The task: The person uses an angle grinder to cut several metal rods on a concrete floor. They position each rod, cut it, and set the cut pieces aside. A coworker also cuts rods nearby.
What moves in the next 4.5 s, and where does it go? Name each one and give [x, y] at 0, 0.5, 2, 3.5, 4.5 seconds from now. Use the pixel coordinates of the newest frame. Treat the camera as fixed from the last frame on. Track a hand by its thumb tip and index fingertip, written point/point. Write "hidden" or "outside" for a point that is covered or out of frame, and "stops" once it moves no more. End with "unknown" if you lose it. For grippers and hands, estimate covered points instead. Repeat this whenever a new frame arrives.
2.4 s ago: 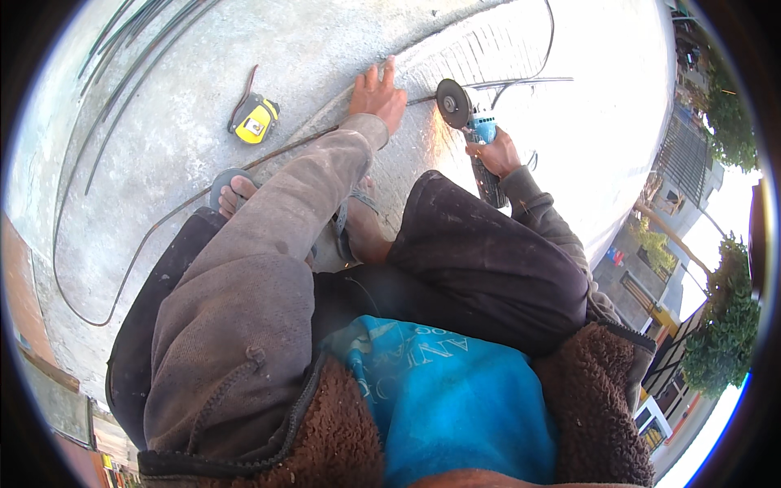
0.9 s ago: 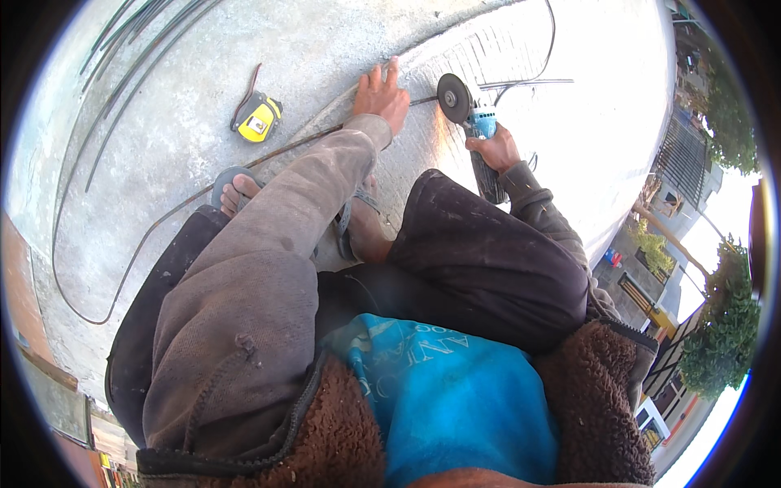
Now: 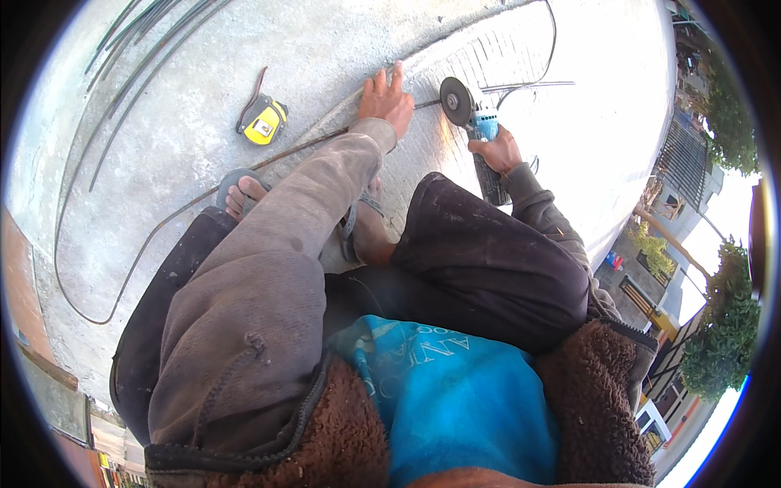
blue angle grinder: [483, 129] [483, 133] [536, 174] [541, 164] [545, 162]
long bent metal rod: [207, 193] [209, 193] hidden [307, 153] [307, 153]
left hand: [400, 109]/[393, 106] [400, 109]/[394, 106] [475, 85]/[472, 86] [239, 71]/[243, 29] [279, 175]/[273, 162]
right hand: [471, 145]/[482, 131] [472, 148]/[482, 133] [535, 168]/[530, 167] [540, 159]/[531, 158] [544, 157]/[537, 154]

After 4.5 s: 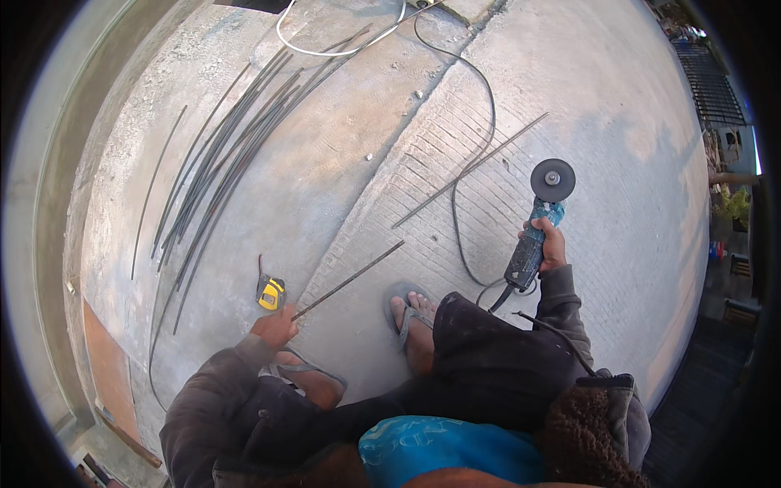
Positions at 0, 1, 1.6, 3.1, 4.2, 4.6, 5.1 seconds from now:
blue angle grinder: [539, 224] [540, 215] [546, 230] [519, 222] [527, 232] stops
long bent metal rod: [311, 306] [243, 330] [255, 326] [266, 247] [381, 80] stops
short metal rod: [471, 168] [471, 168] [471, 168] [471, 168] [468, 154] [342, 149] [398, 83]
left hand: [293, 326]/[290, 316] [73, 306]/[74, 302] [163, 244]/[159, 241] [227, 348]/[225, 350] [389, 200]/[392, 194] [271, 225]/[276, 216] [356, 128]/[355, 122]
right hand: [534, 221]/[530, 221] [535, 211]/[525, 214] [540, 219]/[529, 227] [515, 216]/[505, 220] [525, 226]/[512, 230] stops

